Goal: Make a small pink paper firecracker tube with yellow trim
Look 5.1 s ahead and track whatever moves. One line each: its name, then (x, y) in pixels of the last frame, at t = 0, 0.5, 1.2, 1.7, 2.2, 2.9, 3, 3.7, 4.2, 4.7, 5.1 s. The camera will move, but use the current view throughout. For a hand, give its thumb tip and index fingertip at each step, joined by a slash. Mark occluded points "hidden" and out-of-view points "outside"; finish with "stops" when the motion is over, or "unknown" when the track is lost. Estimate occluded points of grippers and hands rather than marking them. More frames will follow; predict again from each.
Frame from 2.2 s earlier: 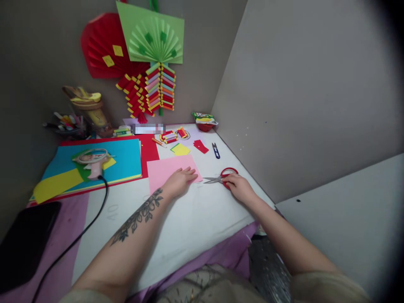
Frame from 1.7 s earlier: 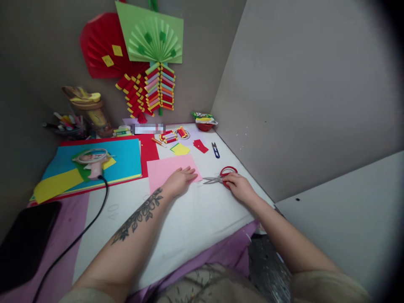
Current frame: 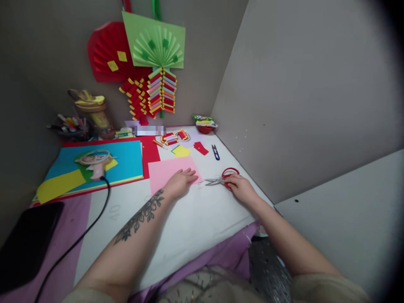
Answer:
red-handled scissors: (223, 179) (220, 179) (213, 178) (212, 178) (214, 180) (212, 181) stops
right hand: (230, 184)/(222, 183) (227, 183)/(220, 183) (219, 181)/(213, 181) (218, 182)/(211, 182) (220, 184)/(213, 183) (219, 187)/(211, 185) stops

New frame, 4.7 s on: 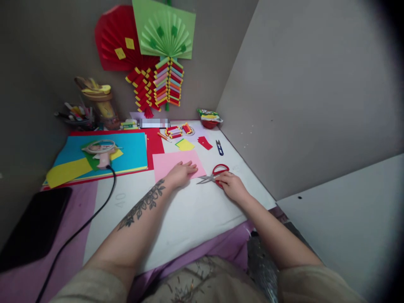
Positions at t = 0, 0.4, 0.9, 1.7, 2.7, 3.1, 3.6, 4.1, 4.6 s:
red-handled scissors: (215, 176) (214, 176) (213, 176) (211, 176) (209, 177) (209, 178) (206, 180) (205, 182) (204, 182)
right hand: (220, 181)/(212, 180) (220, 181)/(212, 180) (218, 181)/(210, 180) (217, 181)/(209, 180) (214, 182)/(206, 181) (213, 183)/(206, 183) (211, 186)/(203, 185) (210, 188)/(202, 187) (208, 189)/(201, 188)

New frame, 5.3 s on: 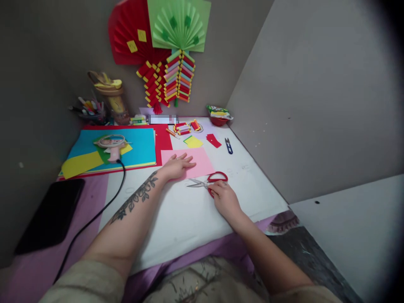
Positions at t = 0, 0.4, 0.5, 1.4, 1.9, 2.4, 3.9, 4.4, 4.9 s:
red-handled scissors: (209, 183) (207, 183) (206, 183) (206, 186) (206, 185) (200, 183) (193, 184) stops
right hand: (214, 189)/(206, 186) (213, 191)/(204, 188) (213, 191)/(203, 188) (212, 192)/(203, 190) (211, 192)/(202, 189) (205, 190)/(196, 187) (199, 192)/(189, 188) stops

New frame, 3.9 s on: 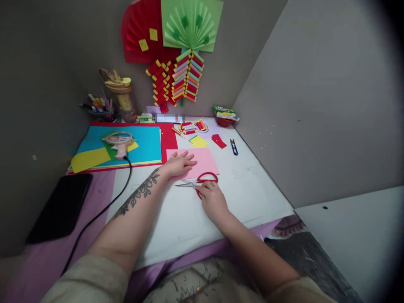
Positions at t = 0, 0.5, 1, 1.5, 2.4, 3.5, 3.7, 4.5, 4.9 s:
red-handled scissors: (199, 183) (198, 184) (198, 184) (196, 184) (189, 191) (225, 150) (244, 152) stops
pink paper sheet: (193, 163) (193, 163) (193, 163) (193, 163) (193, 163) (193, 163) (193, 163) (200, 151) (203, 147)
right hand: (204, 192)/(194, 187) (203, 191)/(194, 188) (203, 191)/(195, 189) (201, 190)/(192, 188) (196, 199)/(185, 196) (224, 152)/(223, 152) (207, 153)/(210, 146) (218, 148)/(217, 145) (223, 145)/(221, 145)

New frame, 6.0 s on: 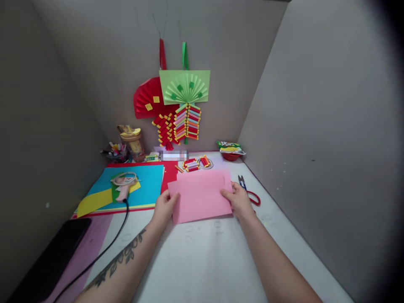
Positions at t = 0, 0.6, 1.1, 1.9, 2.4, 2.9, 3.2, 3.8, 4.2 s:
pink paper sheet: (199, 198) (188, 189) (189, 190) (196, 190) (201, 189) (206, 184) (202, 187) (198, 192) (199, 191)
pink paper sheet: (205, 173) (227, 180) (235, 174) (226, 169) stops
left hand: (178, 193)/(178, 193) (171, 191)/(170, 186) (171, 191)/(171, 186) (177, 191)/(176, 185) (183, 196)/(184, 189) (183, 195)/(181, 187) (179, 194)/(181, 192) (178, 192)/(179, 193) (177, 191)/(174, 195)
right hand: (221, 189)/(224, 185) (241, 184)/(252, 174) (252, 187)/(252, 179) (227, 193)/(222, 185) (228, 188)/(230, 190) (230, 184)/(236, 190) (225, 186)/(233, 194) (222, 188)/(223, 193) (223, 187)/(227, 192)

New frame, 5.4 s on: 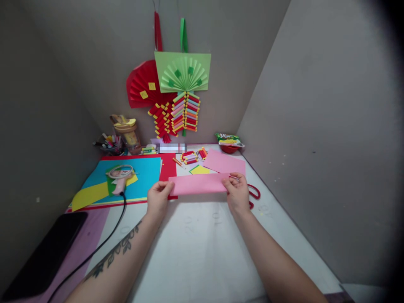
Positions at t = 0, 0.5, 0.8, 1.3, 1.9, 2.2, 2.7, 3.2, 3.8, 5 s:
pink paper sheet: (198, 184) (198, 184) (198, 184) (199, 184) (198, 184) (199, 184) (199, 184) (192, 194) (173, 208) (180, 208)
left hand: (172, 183)/(170, 185) (172, 182)/(166, 188) (172, 182)/(163, 188) (172, 182)/(163, 188) (173, 183)/(163, 188) (172, 183)/(163, 188) (172, 182)/(163, 188) (165, 188)/(156, 191) (136, 214)/(123, 221) (143, 211)/(132, 218)
right hand: (224, 179)/(232, 175) (224, 180)/(232, 175) (224, 180)/(232, 175) (225, 179)/(232, 175) (225, 179)/(231, 175) (225, 179)/(231, 175) (225, 179)/(231, 176) (222, 188)/(227, 183) (206, 211)/(202, 194) (209, 194)/(218, 192)

